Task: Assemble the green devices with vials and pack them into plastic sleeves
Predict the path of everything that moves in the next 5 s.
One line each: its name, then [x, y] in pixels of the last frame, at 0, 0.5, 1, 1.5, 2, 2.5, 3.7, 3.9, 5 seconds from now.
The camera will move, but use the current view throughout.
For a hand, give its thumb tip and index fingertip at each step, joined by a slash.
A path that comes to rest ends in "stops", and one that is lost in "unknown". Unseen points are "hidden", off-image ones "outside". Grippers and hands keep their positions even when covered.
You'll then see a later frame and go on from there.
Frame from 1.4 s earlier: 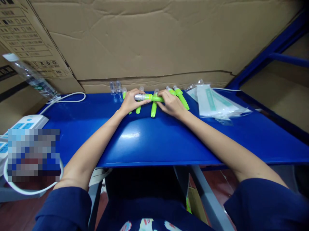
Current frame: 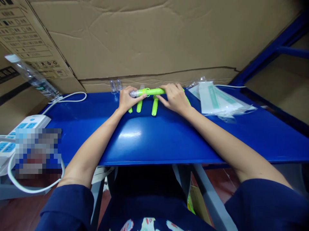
right hand: [157, 97]/[158, 88] [160, 96]/[159, 91] [161, 95]/[159, 96] [161, 94]/[160, 94] [161, 94]/[159, 94] stops

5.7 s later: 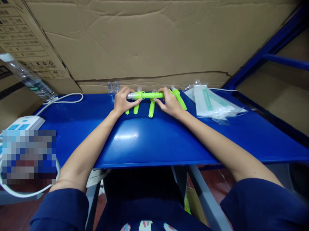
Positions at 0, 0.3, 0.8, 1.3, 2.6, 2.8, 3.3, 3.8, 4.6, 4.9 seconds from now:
green stick device with clear cap: [146, 96] [146, 95] [146, 95] [147, 96] [146, 95] [146, 97] [147, 101] [149, 101] [146, 103] [145, 95]
left hand: [142, 100]/[134, 94] [142, 100]/[134, 95] [141, 100]/[134, 94] [142, 99]/[135, 95] [138, 101]/[131, 89] [138, 103]/[132, 93] [139, 107]/[133, 96] [141, 108]/[135, 95] [140, 105]/[135, 89] [136, 102]/[130, 83]
right hand: [154, 100]/[155, 92] [154, 99]/[155, 94] [155, 99]/[155, 93] [157, 99]/[155, 94] [153, 100]/[152, 91] [156, 102]/[155, 94] [156, 104]/[156, 100] [160, 102]/[159, 104] [153, 110]/[152, 105] [156, 106]/[157, 104]

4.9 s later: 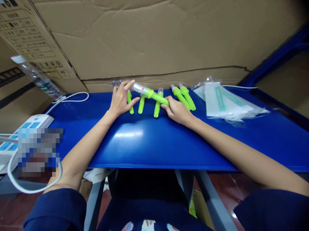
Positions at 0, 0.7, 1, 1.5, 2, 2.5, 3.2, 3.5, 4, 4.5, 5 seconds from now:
green stick device with clear cap: [151, 94] [170, 96] [168, 98] [162, 98] stops
green stick device with clear cap: [180, 97] [180, 97] [180, 97] [180, 97] [180, 97] [177, 91] [178, 94] [177, 95] [175, 104] stops
green stick device with clear cap: [130, 101] [130, 101] [130, 101] [138, 99] [139, 99] [137, 98] stops
clear plastic vial: [114, 84] [114, 84] [114, 84] [114, 84] [114, 84] [114, 86] [118, 88] [119, 91] [121, 90] [126, 91] [128, 92]
left hand: [140, 101]/[134, 82] [131, 95]/[129, 92] [131, 98]/[130, 96] [138, 102]/[138, 98] [134, 97]/[136, 93] [120, 94]/[112, 82] [123, 94]/[115, 81] [123, 95]/[120, 86] [125, 94]/[122, 83] [134, 94]/[126, 86] [135, 96]/[127, 88]
right hand: [162, 106]/[163, 103] [168, 96]/[170, 104] [166, 103]/[172, 96] [159, 106]/[160, 101] [159, 107]/[159, 99] [172, 99]/[174, 92] [175, 99]/[177, 93] [175, 98]/[178, 91] [170, 105]/[172, 92] [170, 107]/[169, 91] [171, 106]/[168, 93]

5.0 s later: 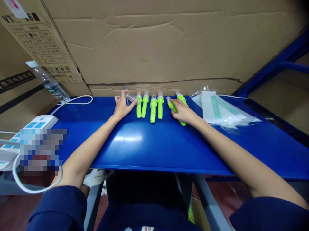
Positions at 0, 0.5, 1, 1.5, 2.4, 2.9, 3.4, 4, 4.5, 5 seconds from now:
green stick device with clear cap: [175, 110] [172, 106] [158, 109] [157, 112] [158, 112] [155, 104] [154, 105] [154, 106] [151, 110] [152, 110]
clear plastic vial: [131, 98] [132, 97] [141, 105] [139, 108] hidden hidden hidden [136, 108] stops
left hand: [137, 101]/[130, 93] [131, 91]/[129, 94] [143, 98]/[141, 107] [144, 104]/[144, 108] [154, 119]/[154, 106] [147, 110]/[144, 100] [144, 111]/[141, 103] [144, 115]/[140, 97] [145, 116]/[140, 100] [146, 117]/[142, 102]
right hand: [171, 112]/[168, 100] [168, 107]/[166, 94] [160, 115]/[151, 105] [159, 115]/[157, 104] [156, 114]/[158, 107] [163, 107]/[164, 98] [165, 108]/[164, 103] [165, 109]/[164, 105] [164, 112]/[163, 109] [167, 110]/[166, 112]

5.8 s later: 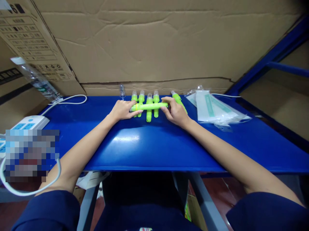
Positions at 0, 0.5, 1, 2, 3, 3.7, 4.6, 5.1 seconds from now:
green stick device with clear cap: [149, 107] [147, 107] [148, 109] [146, 106] [149, 112] [154, 100] [172, 97] [161, 104]
clear plastic vial: [132, 108] [131, 108] [131, 110] hidden hidden [139, 98] [163, 95] [161, 94]
left hand: [142, 112]/[134, 107] [137, 105]/[132, 107] [141, 115]/[132, 109] [138, 112]/[131, 106] [140, 115]/[133, 110] [141, 106]/[140, 88] [133, 102]/[134, 91] [133, 102]/[134, 92]
right hand: [161, 107]/[160, 100] [158, 110]/[157, 104] [159, 109]/[159, 109] [156, 109]/[157, 104] [158, 110]/[161, 117] [161, 104]/[161, 102] [173, 99]/[179, 100] [166, 103]/[170, 100]

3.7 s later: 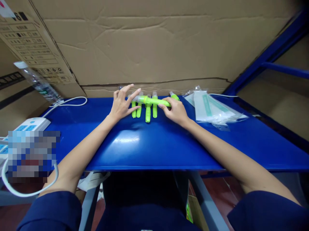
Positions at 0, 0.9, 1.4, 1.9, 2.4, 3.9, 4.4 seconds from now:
green stick device with clear cap: [153, 101] [171, 98] [160, 105] stops
green stick device with clear cap: [174, 97] [174, 97] [174, 97] [174, 97] [177, 96] [177, 100] [176, 109]
clear plastic vial: [138, 99] [162, 96] stops
clear plastic vial: [121, 89] [121, 89] [121, 89] [121, 89] [121, 89] [119, 100] [120, 101]
left hand: [140, 106]/[138, 90] [132, 103]/[133, 92] [132, 103]/[133, 93] [129, 101]/[129, 92] [123, 100]/[119, 92] [123, 107]/[123, 101] [121, 104]/[123, 102]
right hand: [160, 104]/[159, 102] [171, 99]/[177, 100] [164, 103]/[169, 101] [171, 102]/[172, 100] [173, 103]/[177, 99] [174, 105]/[178, 99] [170, 109]/[179, 99]

